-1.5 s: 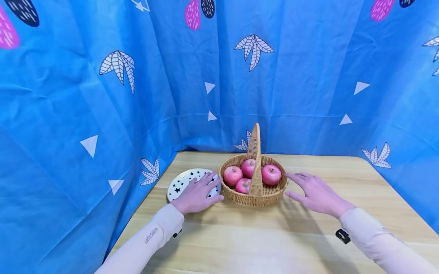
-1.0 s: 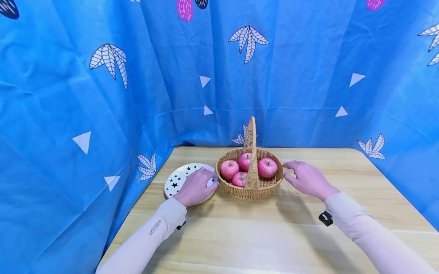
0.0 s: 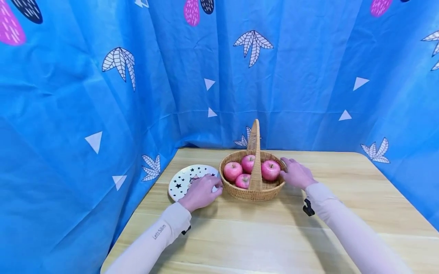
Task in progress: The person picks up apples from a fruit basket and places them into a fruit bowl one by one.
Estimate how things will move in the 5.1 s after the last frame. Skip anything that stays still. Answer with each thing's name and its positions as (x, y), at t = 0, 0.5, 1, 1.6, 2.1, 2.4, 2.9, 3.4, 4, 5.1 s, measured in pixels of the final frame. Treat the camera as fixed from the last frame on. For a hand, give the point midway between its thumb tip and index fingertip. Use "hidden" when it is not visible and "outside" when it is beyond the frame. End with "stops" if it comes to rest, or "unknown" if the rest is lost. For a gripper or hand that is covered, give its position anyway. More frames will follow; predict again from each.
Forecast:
left hand: (219, 189) (219, 189) (224, 186) (231, 175) (235, 162) (238, 162) (237, 162) (235, 161) (233, 169) (233, 166)

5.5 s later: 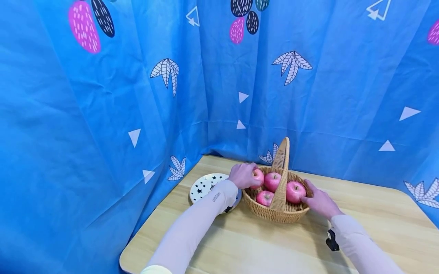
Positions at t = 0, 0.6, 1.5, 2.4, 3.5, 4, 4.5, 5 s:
pink-red apple: (257, 178) (252, 174) (235, 169) (217, 169) (212, 177) stops
left hand: (256, 175) (252, 171) (234, 166) (215, 166) (209, 172) stops

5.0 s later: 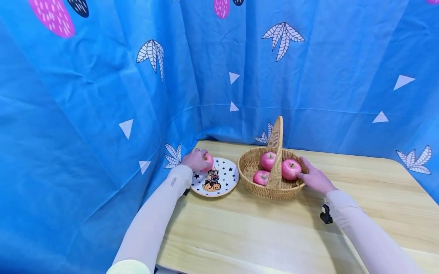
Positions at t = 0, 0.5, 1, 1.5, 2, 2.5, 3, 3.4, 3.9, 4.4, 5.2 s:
left hand: (206, 156) (209, 154) (222, 150) (235, 152) (248, 160) (257, 163) (264, 171) (265, 175) (266, 178) stops

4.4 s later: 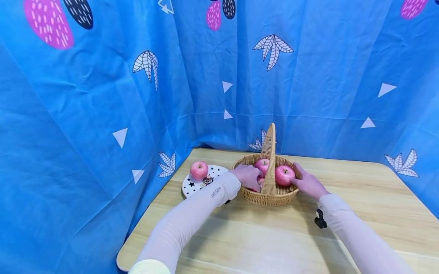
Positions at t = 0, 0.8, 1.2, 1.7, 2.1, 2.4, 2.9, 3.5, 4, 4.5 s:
pink-red apple: (259, 184) (258, 184) (257, 184) (255, 181) (253, 178) (249, 173) (240, 166) (228, 162) (220, 163) (218, 168)
left hand: (258, 187) (259, 186) (258, 185) (256, 181) (252, 175) (249, 172) (240, 162) (227, 159) (221, 159) (218, 165)

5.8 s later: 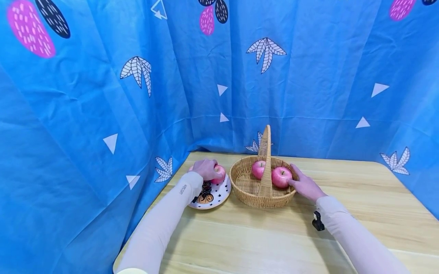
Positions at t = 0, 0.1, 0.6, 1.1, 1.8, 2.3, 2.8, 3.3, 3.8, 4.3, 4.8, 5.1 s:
left hand: (217, 172) (217, 172) (217, 170) (218, 166) (229, 159) (243, 161) (251, 164) (254, 163) (261, 167) stops

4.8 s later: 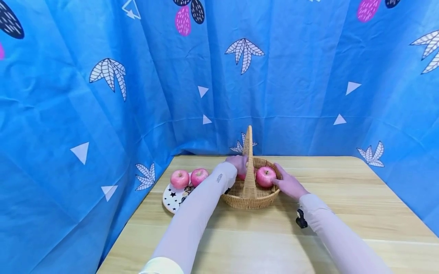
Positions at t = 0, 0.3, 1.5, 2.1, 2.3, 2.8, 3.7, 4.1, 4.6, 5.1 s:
pink-red apple: (243, 173) (243, 172) (242, 170) (236, 167) (233, 166) (228, 165) (216, 166) (206, 172) (198, 180) (186, 188)
left hand: (247, 167) (247, 166) (242, 171) (235, 166) (233, 165) (227, 163) (215, 164) (207, 170) (195, 177) (186, 184)

